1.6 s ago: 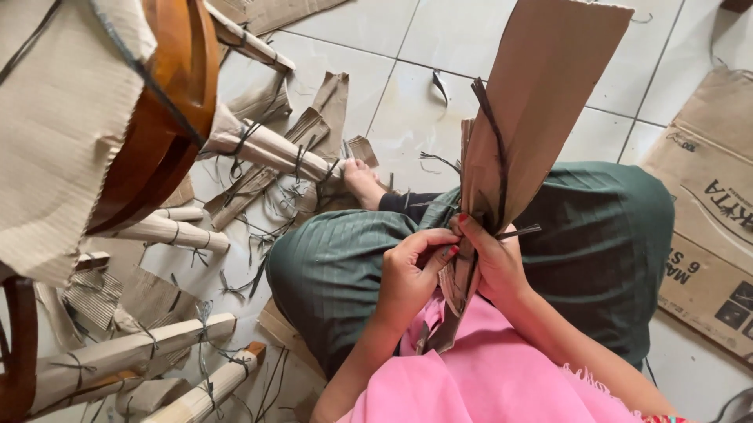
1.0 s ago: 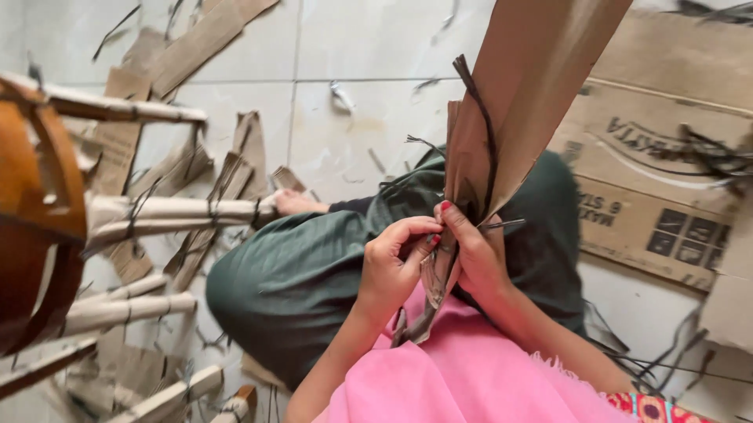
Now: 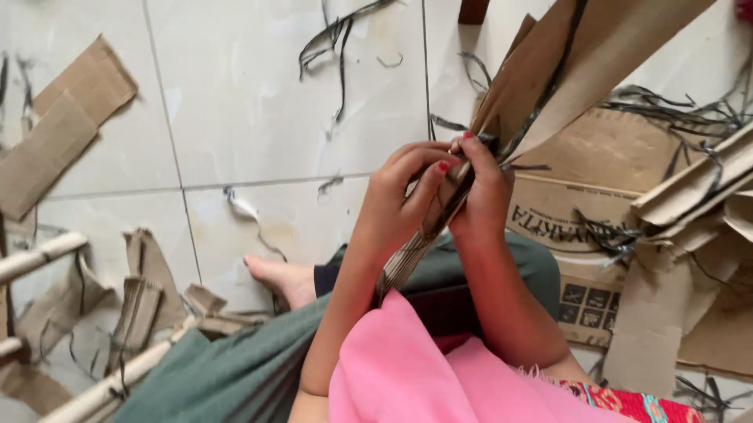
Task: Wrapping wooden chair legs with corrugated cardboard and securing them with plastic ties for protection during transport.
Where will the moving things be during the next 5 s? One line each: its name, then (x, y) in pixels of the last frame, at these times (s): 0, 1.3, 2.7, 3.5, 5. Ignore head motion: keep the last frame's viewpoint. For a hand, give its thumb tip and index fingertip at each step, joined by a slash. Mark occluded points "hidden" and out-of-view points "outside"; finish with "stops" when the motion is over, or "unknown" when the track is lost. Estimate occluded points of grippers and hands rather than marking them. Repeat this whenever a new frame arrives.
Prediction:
brown corrugated cardboard strip: (524, 106) (520, 63) (367, 231) (351, 234) (269, 235)
round polished wooden stool: (473, 9) outside (411, 41) (340, 62) (284, 171)
black plastic tie: (535, 112) (507, 88) (381, 191) (359, 211) hidden
left hand: (444, 159)/(458, 154) (490, 50)/(469, 37) (360, 192)/(338, 155) (344, 209)/(333, 187) (347, 295)/(323, 255)
right hand: (468, 131)/(463, 142) (474, 84)/(483, 72) (353, 188)/(355, 158) (343, 207)/(340, 169) (349, 285)/(351, 262)

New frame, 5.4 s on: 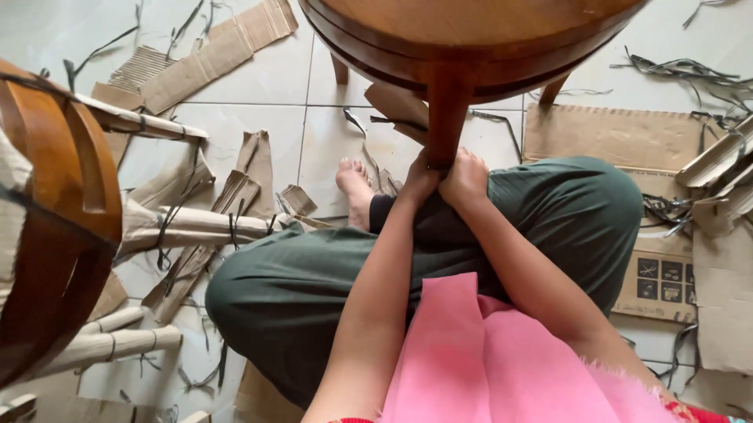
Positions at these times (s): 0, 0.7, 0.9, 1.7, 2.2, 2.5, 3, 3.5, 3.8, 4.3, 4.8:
brown corrugated cardboard strip: (400, 112) (399, 114) (398, 112) (477, 160) (477, 156) (473, 153) (473, 153) (473, 153) (462, 158) (464, 155) (509, 146)
round polished wooden stool: (465, 47) (448, 49) (427, 39) (428, 64) (420, 73) (428, 80) (431, 82) (432, 84) (440, 87) (443, 88) (443, 80)
black plastic tie: hidden hidden hidden (468, 187) (496, 176) (502, 166) (511, 153) (497, 157) (463, 204) (465, 203) (523, 136)
left hand: (453, 169)/(438, 145) (440, 173)/(428, 156) (439, 174)/(420, 151) (449, 188)/(437, 164) (442, 192)/(431, 164) (423, 200)/(427, 185) (441, 207)/(443, 195) (444, 218)/(445, 203) (444, 217)/(447, 201) (444, 216)/(447, 200) (471, 207)/(478, 161)
right hand: (436, 174)/(452, 158) (444, 180)/(448, 166) (442, 180)/(444, 166) (491, 167)/(483, 144) (489, 172)/(487, 164) (508, 177)/(510, 161) (480, 197)/(505, 160) (475, 192)/(492, 179) (473, 192)/(490, 179) (483, 187)/(490, 183) (538, 135)/(547, 153)

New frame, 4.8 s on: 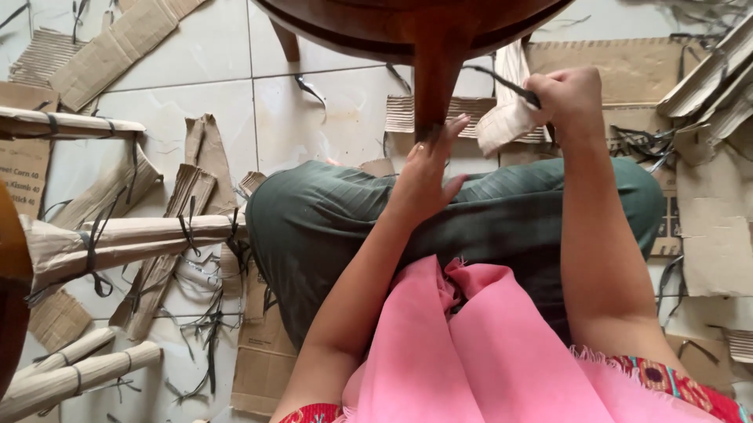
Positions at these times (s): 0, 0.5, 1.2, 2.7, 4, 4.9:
brown corrugated cardboard strip: (508, 100) (464, 148) (436, 93) (422, 84) (387, 98) (408, 124)
black plastic tie: (512, 86) (522, 142) (454, 127) (474, 124) hidden (390, 102)
left hand: (464, 176)/(468, 122) (432, 148)/(435, 132) (420, 122)/(403, 125) (411, 118)/(403, 119) (407, 107)/(394, 58) (403, 102)/(389, 106)
right hand: (529, 82)/(541, 103) (499, 142)/(495, 125) (459, 125)/(470, 121) (476, 139)/(477, 108) (416, 111)/(422, 85) (427, 113)/(448, 82)

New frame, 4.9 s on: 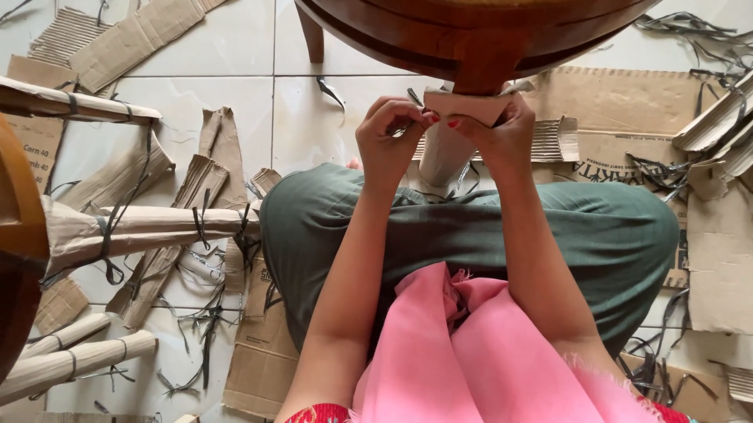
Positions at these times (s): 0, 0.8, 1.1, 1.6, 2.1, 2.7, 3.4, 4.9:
brown corrugated cardboard strip: (454, 139) (453, 135) (458, 129) (465, 115) (467, 105) (469, 100) (471, 107) (471, 122)
black plastic tie: (421, 113) (435, 117) (472, 125) (473, 128) (471, 122) (480, 122) (494, 129) (517, 151)
left hand: (435, 114)/(421, 117) (433, 129)/(428, 133) (444, 132)/(447, 132) (458, 132)/(465, 126) (456, 138)/(467, 139) (473, 124)/(460, 108) (479, 140)/(484, 122) (467, 145)/(485, 141)
right hand: (455, 127)/(478, 97) (448, 111)/(505, 115) (483, 130)/(499, 130) (491, 134)/(487, 130) (492, 119)/(481, 122) (480, 125)/(474, 132) (503, 128)/(497, 139) (565, 155)/(549, 148)

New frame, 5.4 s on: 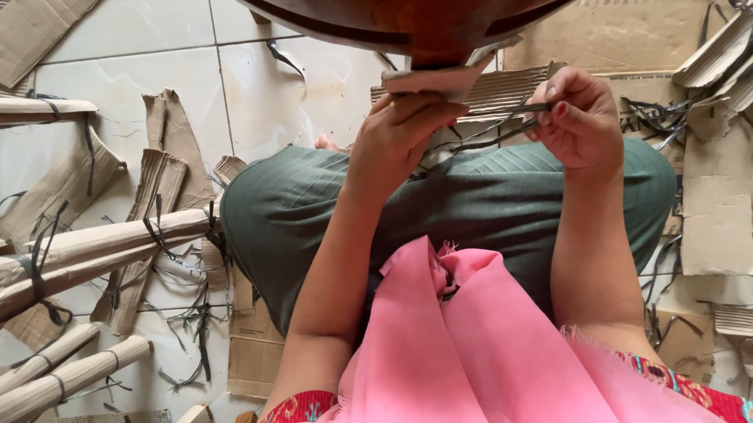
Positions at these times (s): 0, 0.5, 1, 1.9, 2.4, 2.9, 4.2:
black plastic tie: (506, 113) (511, 109) (482, 122) (459, 123) (455, 129) (469, 65) (370, 65)
left hand: (440, 116)/(458, 109) (441, 118)/(458, 108) (438, 113)/(450, 97) (461, 136)/(455, 104) (446, 113)/(456, 112) (430, 122)/(441, 112) (352, 76)/(361, 66)
right hand: (555, 108)/(550, 99) (575, 101)/(574, 95) (523, 101)/(525, 91) (462, 143)/(474, 138) (462, 144)/(473, 140) (497, 66)/(506, 79) (407, 87)/(442, 60)

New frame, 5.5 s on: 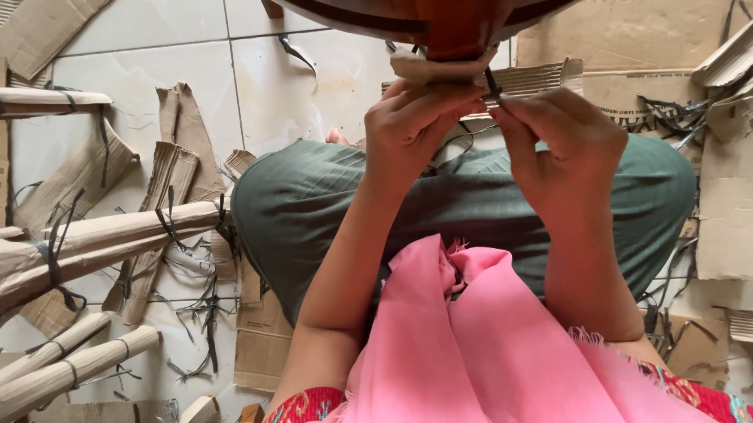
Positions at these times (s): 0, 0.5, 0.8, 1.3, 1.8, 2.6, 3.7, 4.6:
black plastic tie: (493, 87) (481, 92) (470, 101) (476, 96) (481, 79) (448, 89) (426, 102) (440, 90)
left hand: (472, 104)/(475, 95) (458, 111)/(478, 104) (447, 119)/(456, 106) (447, 107)/(459, 99) (431, 87)/(429, 81) (446, 106)/(455, 105) (395, 94)/(432, 98) (423, 86)/(423, 87)
right hand: (498, 106)/(504, 108) (466, 130)/(465, 126) (470, 110)/(468, 112) (496, 82)/(478, 102) (491, 88)/(458, 90) (497, 87)/(472, 91) (531, 112)/(542, 110) (519, 39)/(532, 58)

